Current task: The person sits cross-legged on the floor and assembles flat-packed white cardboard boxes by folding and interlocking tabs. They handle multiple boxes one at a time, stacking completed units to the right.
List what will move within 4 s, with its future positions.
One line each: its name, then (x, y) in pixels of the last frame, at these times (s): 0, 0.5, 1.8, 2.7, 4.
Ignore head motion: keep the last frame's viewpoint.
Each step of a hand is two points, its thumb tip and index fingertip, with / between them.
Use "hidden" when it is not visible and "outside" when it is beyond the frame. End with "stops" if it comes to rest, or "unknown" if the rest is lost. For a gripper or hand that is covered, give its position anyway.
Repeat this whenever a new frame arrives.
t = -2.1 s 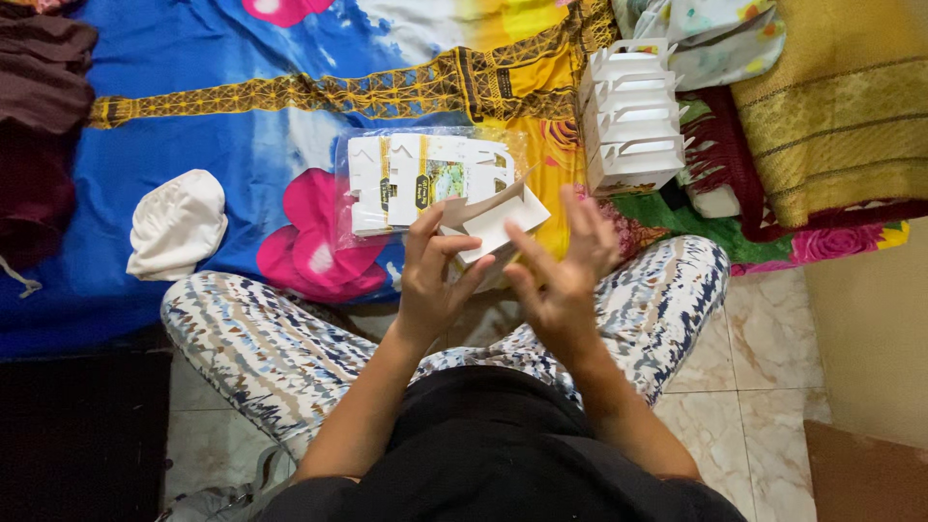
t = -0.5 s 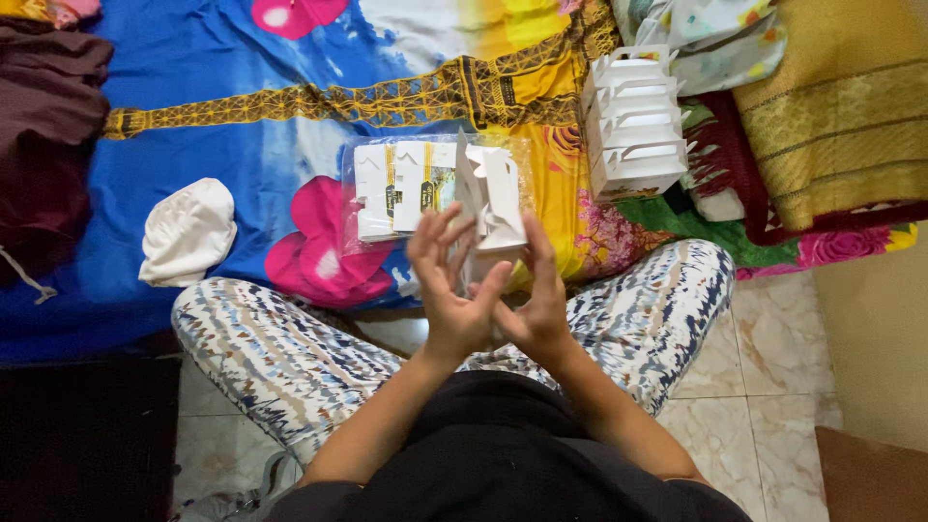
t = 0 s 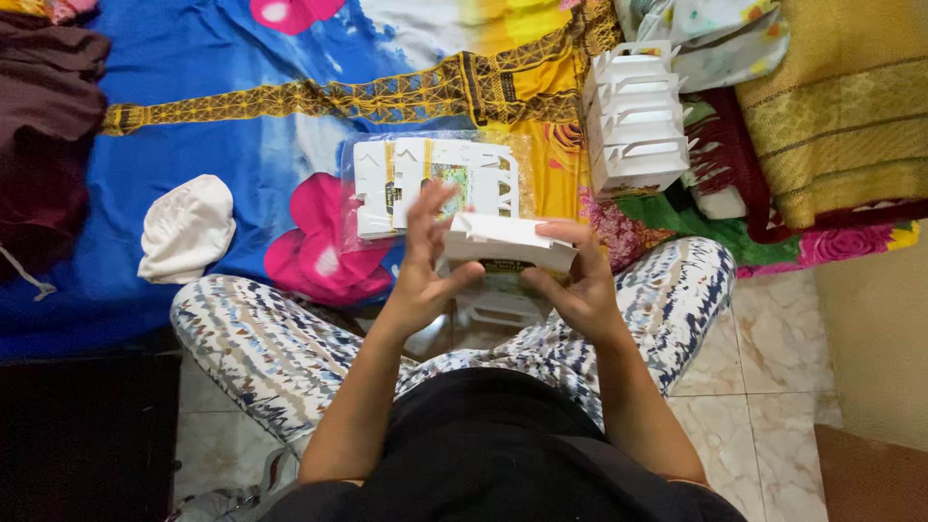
white cardboard gift box with handle: (506, 261) (505, 263) (492, 227) (507, 236) (500, 232)
left hand: (477, 270)/(440, 193) (480, 255)/(479, 241) (492, 265)/(462, 236) (494, 283)/(477, 266) (496, 290)/(492, 274)
right hand: (526, 276)/(544, 231) (550, 250)/(537, 241) (531, 254)/(539, 209) (578, 227)/(580, 218) (568, 235)/(576, 232)

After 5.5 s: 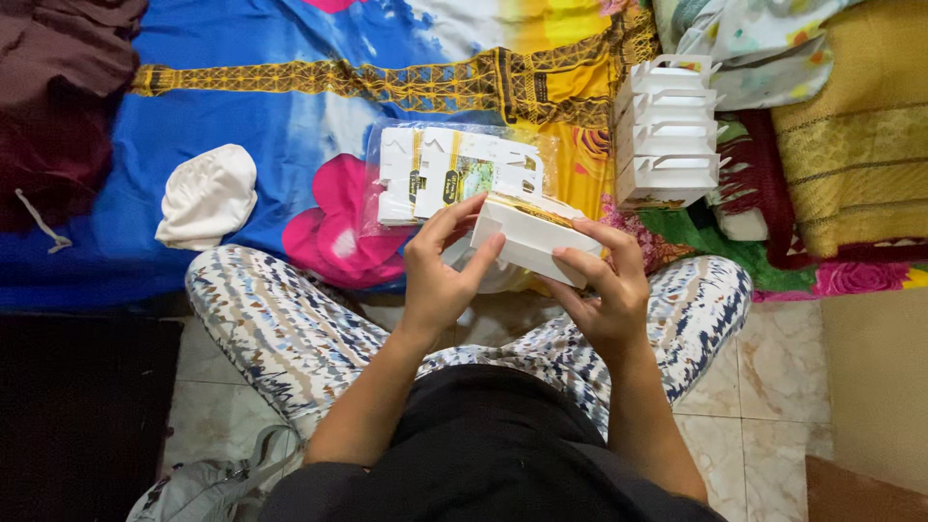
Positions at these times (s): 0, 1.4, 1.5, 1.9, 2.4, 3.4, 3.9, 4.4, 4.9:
white cardboard gift box with handle: (531, 236) (539, 234) (537, 253) (523, 252) (543, 230) (527, 222) (526, 224) (519, 213) (509, 254)
left hand: (498, 237)/(485, 194) (486, 241)/(473, 193) (488, 242)/(492, 196) (465, 234)/(491, 224) (525, 266)/(505, 224) (517, 257)/(478, 207) (512, 256)/(484, 201) (508, 247)/(471, 186) (476, 224)/(452, 174)
right hand: (541, 277)/(562, 250) (538, 285)/(565, 259) (538, 289)/(582, 256) (528, 288)/(572, 255) (558, 268)/(581, 230) (545, 259)/(555, 199) (482, 291)/(496, 226) (497, 287)/(510, 229) (552, 265)/(605, 189)

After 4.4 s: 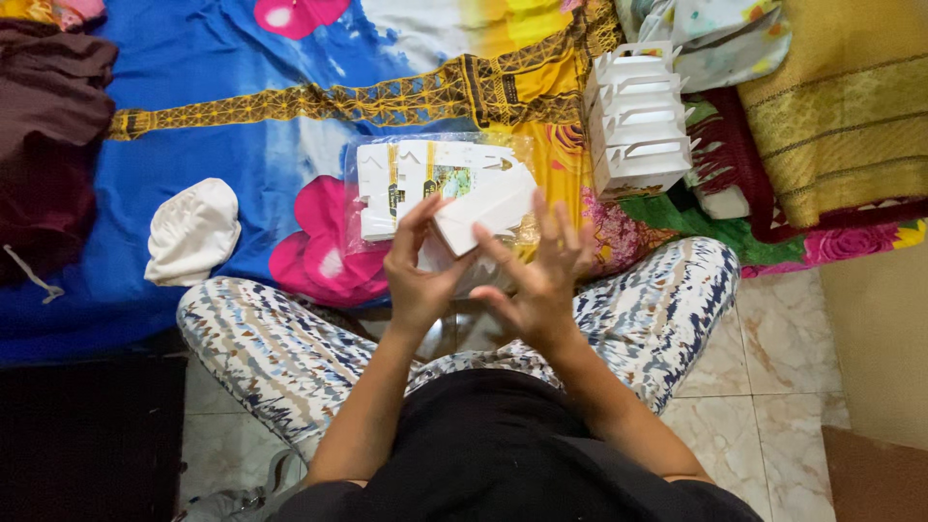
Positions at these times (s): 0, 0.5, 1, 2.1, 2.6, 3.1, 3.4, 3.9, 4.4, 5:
white cardboard gift box with handle: (486, 215) (484, 256) (535, 233) (515, 283) (517, 279) (506, 279) (511, 282) (524, 273) (519, 266) (493, 233)
left hand: (479, 249)/(435, 194) (448, 230)/(421, 183) (451, 253)/(441, 191) (474, 290)/(436, 291) (484, 294)/(467, 278) (474, 314)/(479, 255) (476, 316)/(480, 259) (483, 267)/(470, 233) (484, 257)/(469, 230) (466, 251)/(442, 223)
right hand: (471, 291)/(480, 232) (526, 262)/(571, 182) (574, 222)/(582, 189) (554, 293)/(586, 266) (548, 285)/(557, 267) (541, 315)/(536, 262) (545, 311)/(561, 265) (576, 272)/(586, 249) (567, 257)/(586, 220) (525, 259)/(538, 228)

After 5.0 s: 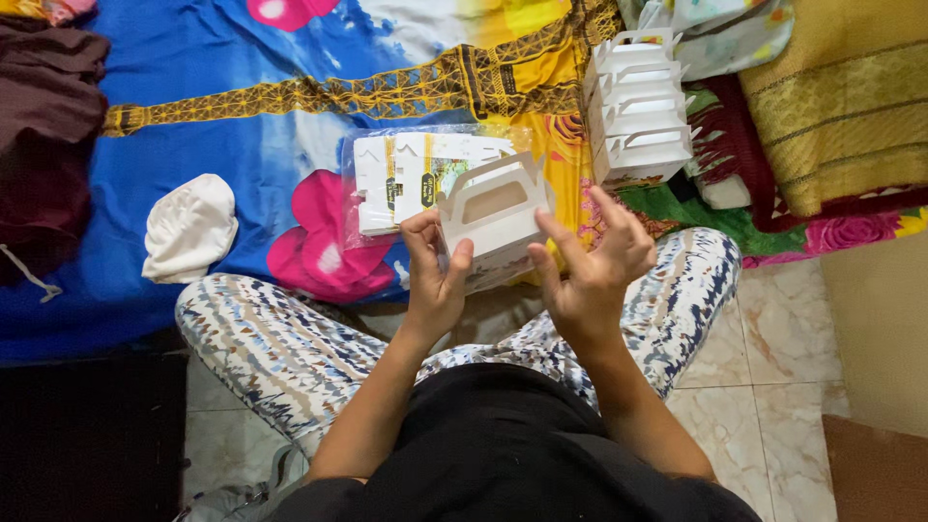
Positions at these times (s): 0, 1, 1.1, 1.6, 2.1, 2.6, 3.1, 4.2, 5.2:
white cardboard gift box with handle: (493, 225) (491, 221) (482, 208) (515, 216) (500, 248) (483, 234) (508, 230) (487, 240) (496, 220)
left hand: (466, 243)/(441, 215) (467, 238)/(442, 213) (466, 237)/(418, 203) (514, 267)/(494, 222) (477, 234)/(475, 210) (468, 231)/(450, 217) (483, 249)/(449, 199) (444, 234)/(420, 208) (489, 267)/(428, 211)
right hand: (525, 251)/(538, 219) (515, 249)/(535, 214) (516, 252)/(559, 200) (513, 264)/(589, 190) (534, 263)/(598, 190) (495, 267)/(501, 242) (499, 260)/(516, 229) (512, 262)/(518, 236) (489, 282)/(488, 250)

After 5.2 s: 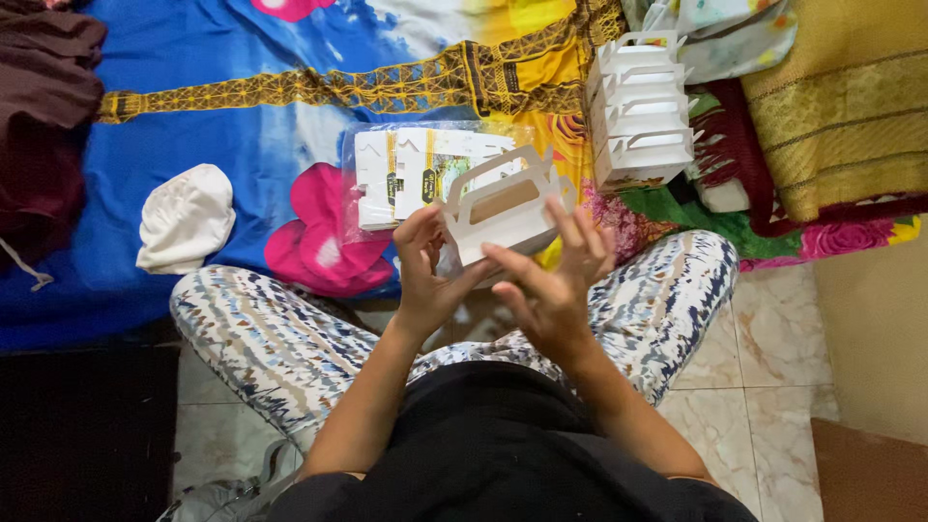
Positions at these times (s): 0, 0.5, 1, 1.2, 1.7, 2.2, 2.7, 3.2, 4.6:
white cardboard gift box with handle: (502, 218) (506, 222) (514, 238) (512, 245) (512, 257) (506, 264) stops
left hand: (493, 265)/(433, 208) (496, 264)/(446, 206) (500, 270)/(475, 210) (501, 278)/(477, 215) (503, 278)/(488, 226) (477, 249)/(465, 220) (471, 239)/(472, 230) (472, 239)/(475, 231) (493, 244)/(489, 230)
right hand: (493, 280)/(493, 248) (483, 296)/(484, 256) (546, 241)/(566, 206) (546, 238)/(561, 201) (552, 227)/(568, 210) (550, 242)/(552, 226) (546, 240)/(551, 230) (544, 241)/(552, 224) (515, 235)/(518, 229)

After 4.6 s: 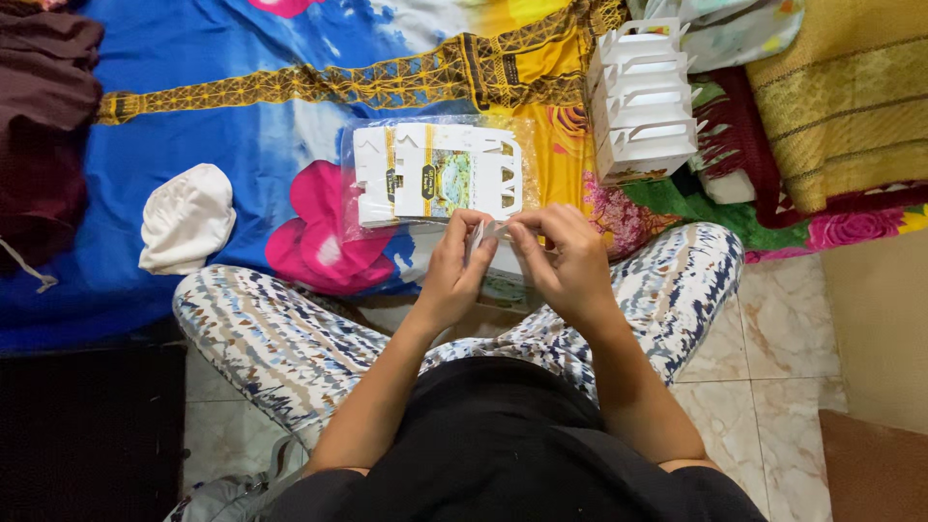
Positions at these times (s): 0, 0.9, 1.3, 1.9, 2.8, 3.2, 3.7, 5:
white cardboard gift box with handle: (505, 264) (503, 270) (502, 270) (507, 266) (499, 232) (501, 261) (506, 261) (494, 261)
left hand: (490, 240)/(487, 225) (471, 240)/(478, 225) (469, 237)/(479, 227) (492, 240)/(493, 221) (521, 271)/(484, 223) (478, 234)/(482, 198) (499, 239)/(496, 216) (454, 235)/(478, 218)
right hand: (512, 230)/(515, 223) (497, 242)/(499, 236) (496, 243)/(499, 235) (512, 233)/(519, 229) (543, 212)/(540, 211) (527, 230)/(527, 226) (500, 236)/(505, 227) (505, 234)/(506, 227)

